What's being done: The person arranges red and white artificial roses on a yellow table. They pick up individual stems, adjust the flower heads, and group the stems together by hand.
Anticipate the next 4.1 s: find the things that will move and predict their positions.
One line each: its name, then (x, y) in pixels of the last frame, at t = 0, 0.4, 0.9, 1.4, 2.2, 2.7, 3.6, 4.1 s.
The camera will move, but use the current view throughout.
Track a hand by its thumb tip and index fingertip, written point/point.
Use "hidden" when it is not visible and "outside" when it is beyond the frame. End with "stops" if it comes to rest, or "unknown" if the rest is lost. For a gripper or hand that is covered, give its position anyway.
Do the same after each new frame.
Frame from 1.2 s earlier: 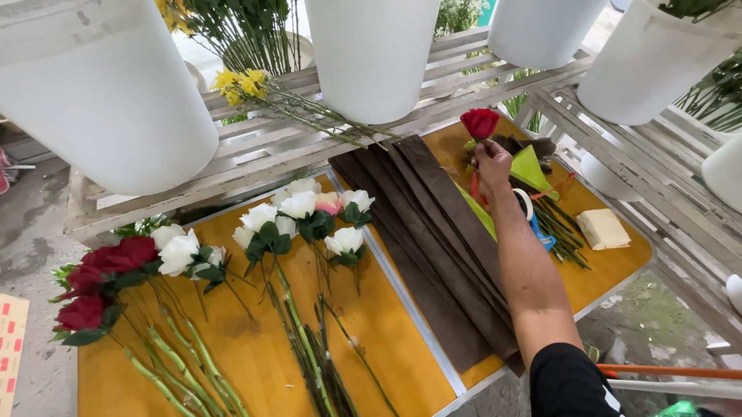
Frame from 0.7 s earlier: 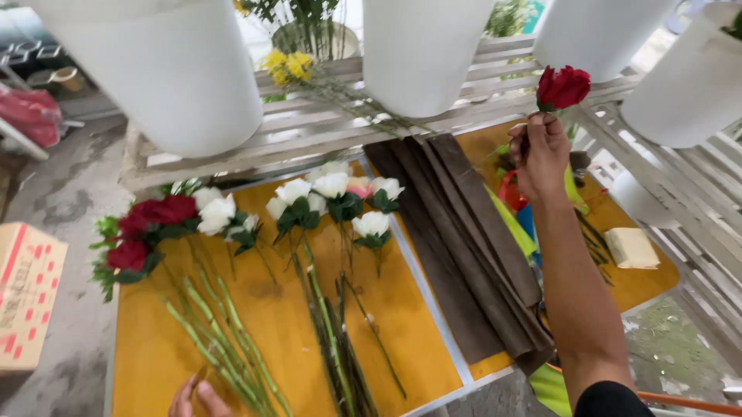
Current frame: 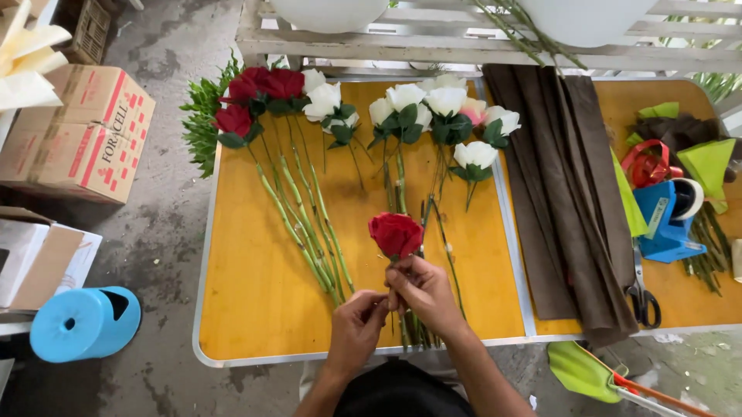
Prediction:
red artificial rose: (395, 237) (293, 211) (266, 234) (359, 159) (395, 133) (170, 26) outside outside
thick green stem: (402, 199) (407, 247) (422, 244) (426, 222) (495, 229) (463, 244) (450, 256) (438, 260)
left hand: (388, 301)/(393, 305) (333, 277)/(340, 275) (325, 290)/(326, 278) (395, 237)/(399, 233) (421, 207)/(423, 203) (362, 157)/(372, 152) (395, 154)/(404, 133) (393, 147)/(400, 141)
right hand: (386, 273)/(389, 283) (402, 214)/(406, 204) (427, 206)/(428, 191) (439, 193)/(442, 185) (501, 203)/(507, 184) (462, 256)/(466, 237) (450, 275)/(453, 254) (441, 280)/(445, 259)

